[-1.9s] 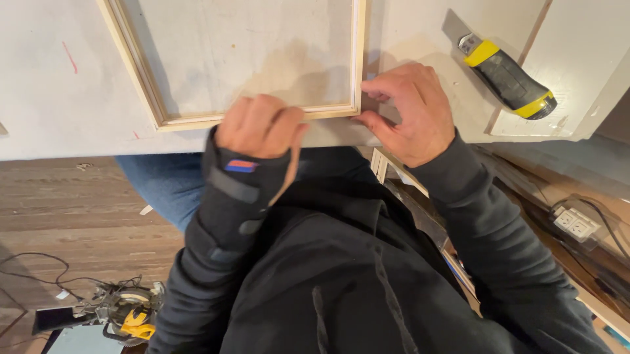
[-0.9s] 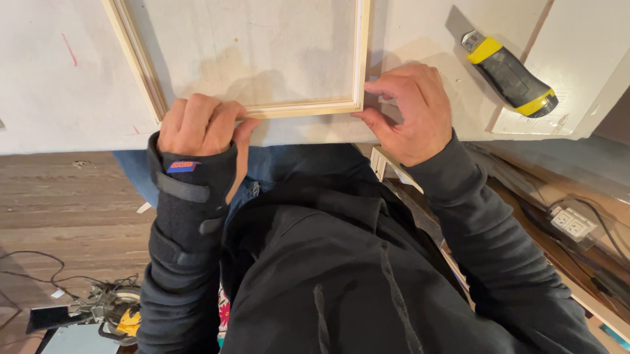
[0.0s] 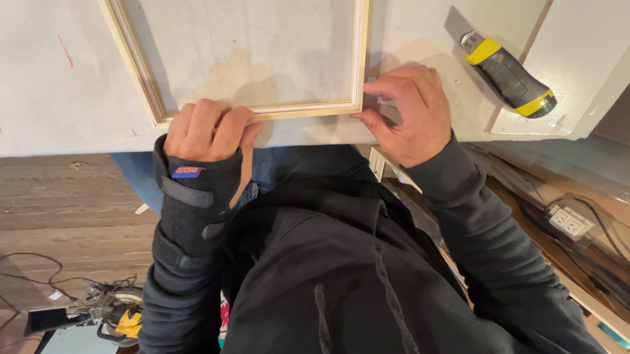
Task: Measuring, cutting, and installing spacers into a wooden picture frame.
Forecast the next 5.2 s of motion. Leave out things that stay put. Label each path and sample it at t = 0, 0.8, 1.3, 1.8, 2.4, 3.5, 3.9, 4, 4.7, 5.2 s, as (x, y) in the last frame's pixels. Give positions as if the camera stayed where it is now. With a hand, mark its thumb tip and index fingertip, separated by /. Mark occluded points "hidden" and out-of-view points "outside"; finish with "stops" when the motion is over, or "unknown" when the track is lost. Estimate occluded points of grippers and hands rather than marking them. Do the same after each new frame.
long thin white spacer strip: (260, 109) (265, 107) (261, 110) (261, 109) (259, 109) (251, 72) (307, 77) (301, 64) (256, 112) (103, 127)
left hand: (256, 127)/(246, 117) (266, 124)/(254, 116) (266, 124)/(251, 115) (265, 122)/(250, 114) (265, 122)/(248, 114) (279, 159)/(267, 141) (251, 146)/(260, 118) (206, 126)/(221, 101) (201, 123)/(215, 112) (217, 157)/(219, 152)
right hand: (355, 112)/(371, 89) (358, 107)/(379, 104) (364, 80)/(380, 74) (345, 96)/(356, 88) (347, 104)/(354, 93) (369, 106)/(376, 101) (302, 176)/(307, 163) (311, 179)/(317, 171) (319, 193)/(324, 185) (316, 180)/(315, 150)

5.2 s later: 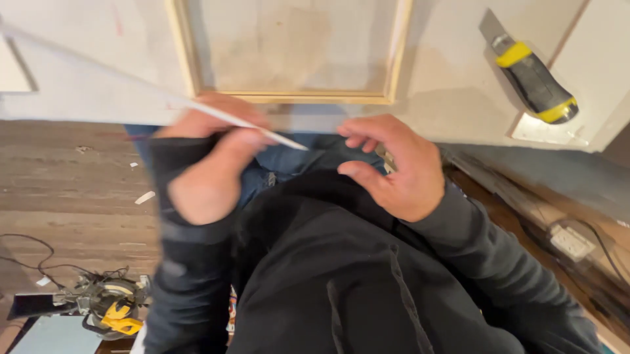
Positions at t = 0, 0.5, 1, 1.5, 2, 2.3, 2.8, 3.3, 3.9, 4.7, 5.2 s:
long thin white spacer strip: (157, 90) (282, 118) (296, 101) stops
left hand: (254, 133)/(257, 128) (313, 129)/(318, 124) (323, 161)/(319, 136) (319, 157)/(312, 126) (259, 115)/(251, 103) (258, 110)/(249, 99) (261, 109)/(250, 100) (255, 107)/(245, 100) (258, 110)/(254, 99) (259, 110)/(263, 97) (259, 110)/(264, 98)
right hand: (341, 167)/(345, 137) (362, 132)/(365, 119) (390, 99)/(389, 92) (384, 98)/(385, 93) (383, 100)/(382, 96) (384, 103)/(383, 97) (382, 101)/(382, 95) (386, 114)/(388, 93) (385, 118)/(393, 95) (388, 97)/(407, 88) (381, 100)/(393, 89)

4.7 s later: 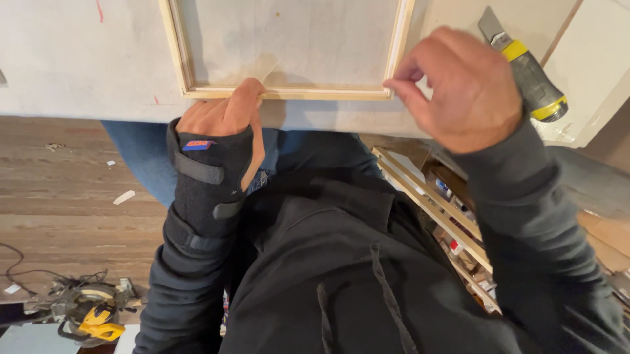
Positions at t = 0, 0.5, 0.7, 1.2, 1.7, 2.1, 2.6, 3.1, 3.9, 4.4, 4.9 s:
left hand: (251, 101)/(255, 87) (250, 101)/(255, 88) (250, 99)/(255, 88) (249, 99)/(254, 88) (246, 102)/(251, 87) (248, 114)/(251, 86) (250, 119)/(254, 87) (262, 121)/(260, 89) (257, 121)/(258, 88) (251, 117)/(255, 92) (250, 113)/(253, 88)
right hand: (387, 87)/(407, 77) (379, 90)/(392, 78) (379, 88)/(393, 77) (376, 90)/(390, 81) (346, 92)/(362, 84) (324, 96)/(332, 87) (311, 96)/(317, 85) (308, 96)/(314, 86) (303, 94)/(312, 84) (309, 92)/(317, 80) (309, 94)/(320, 83)

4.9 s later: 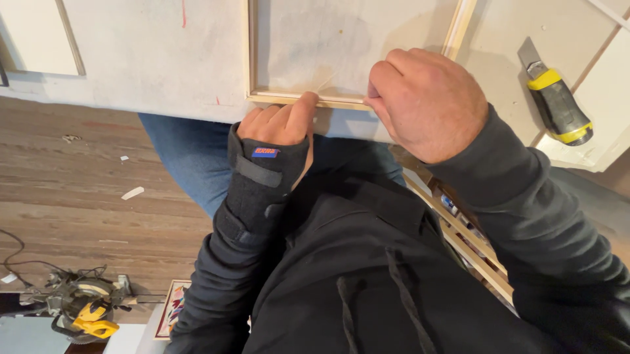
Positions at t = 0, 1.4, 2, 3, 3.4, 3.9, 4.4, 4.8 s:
long thin white spacer strip: (342, 98) (422, 31) (455, 148) (470, 142) stops
yellow and black utility knife: (556, 102) (556, 102) (556, 102) outside (543, 230) (582, 224) (604, 213) (607, 212)
left hand: (304, 117)/(313, 94) (320, 147)/(312, 140) (401, 160)/(409, 153) (390, 146)/(375, 154) (526, 219)/(536, 205) (572, 207)/(565, 205) (513, 169)/(584, 136) (542, 159)/(614, 150)
right hand: (367, 104)/(381, 95) (437, 75)/(448, 75) (493, 145)/(490, 129) outside (549, 245)/(561, 215) (555, 224)/(558, 198) (595, 186)/(595, 180) (599, 187)/(598, 182)

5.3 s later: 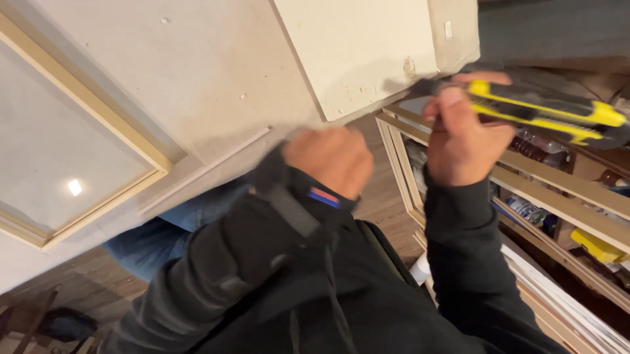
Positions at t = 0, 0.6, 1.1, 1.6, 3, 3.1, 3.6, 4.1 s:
yellow and black utility knife: (532, 110) (474, 126) (471, 131) (475, 134) (476, 136) (474, 134) (451, 156) (435, 174)
left hand: (355, 175)/(358, 157) (325, 113)/(345, 82) (336, 96)/(353, 81) (334, 98)/(359, 81) (334, 100)/(360, 83) (332, 111)/(360, 82) (325, 131)/(353, 92) (323, 117)/(350, 93)
right hand: (456, 92)/(467, 88) (392, 93)/(408, 89) (393, 93)/(408, 91) (396, 93)/(409, 94) (394, 93)/(410, 94) (393, 94)/(409, 96) (384, 111)/(398, 112) (376, 126)/(395, 120)

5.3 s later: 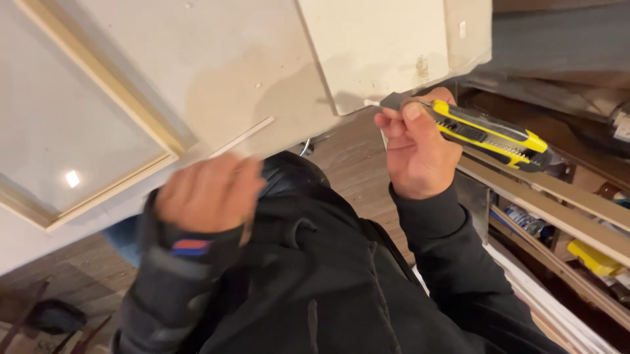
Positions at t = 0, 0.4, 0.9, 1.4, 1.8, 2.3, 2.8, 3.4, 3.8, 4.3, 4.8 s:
long thin white spacer strip: (219, 152) (219, 152) (219, 152) (208, 150) (204, 148) (202, 154) (211, 147) (207, 149) (212, 144) (212, 145) (202, 149)
yellow and black utility knife: (478, 132) (430, 147) (273, 156) (276, 153) (298, 148) (290, 157) (277, 159) (272, 161) (273, 160) (246, 54) (212, 79)
tiny white spacer offcut: (371, 102) (334, 119) (212, 150) (216, 135) (236, 126) (229, 140) (216, 148) (210, 147) hidden hidden hidden
left hand: (258, 182)/(249, 159) (141, 224)/(125, 206) (196, 206)/(178, 184) (182, 185)/(175, 172) (174, 186)/(165, 173) (182, 181)/(169, 173) (193, 178)/(184, 166) (195, 185)/(179, 164) (197, 159)/(185, 157) (198, 161)/(191, 154) (195, 170)/(188, 157)
right hand: (415, 107)/(421, 111) (372, 122)/(380, 119) (232, 149)/(242, 140) (237, 137)/(245, 132) (260, 131)/(269, 130) (251, 141)/(261, 136) (235, 147)/(244, 139) (228, 147)/(238, 141) (231, 144)/(237, 134) (253, 72)/(253, 66) (216, 135)/(210, 125)

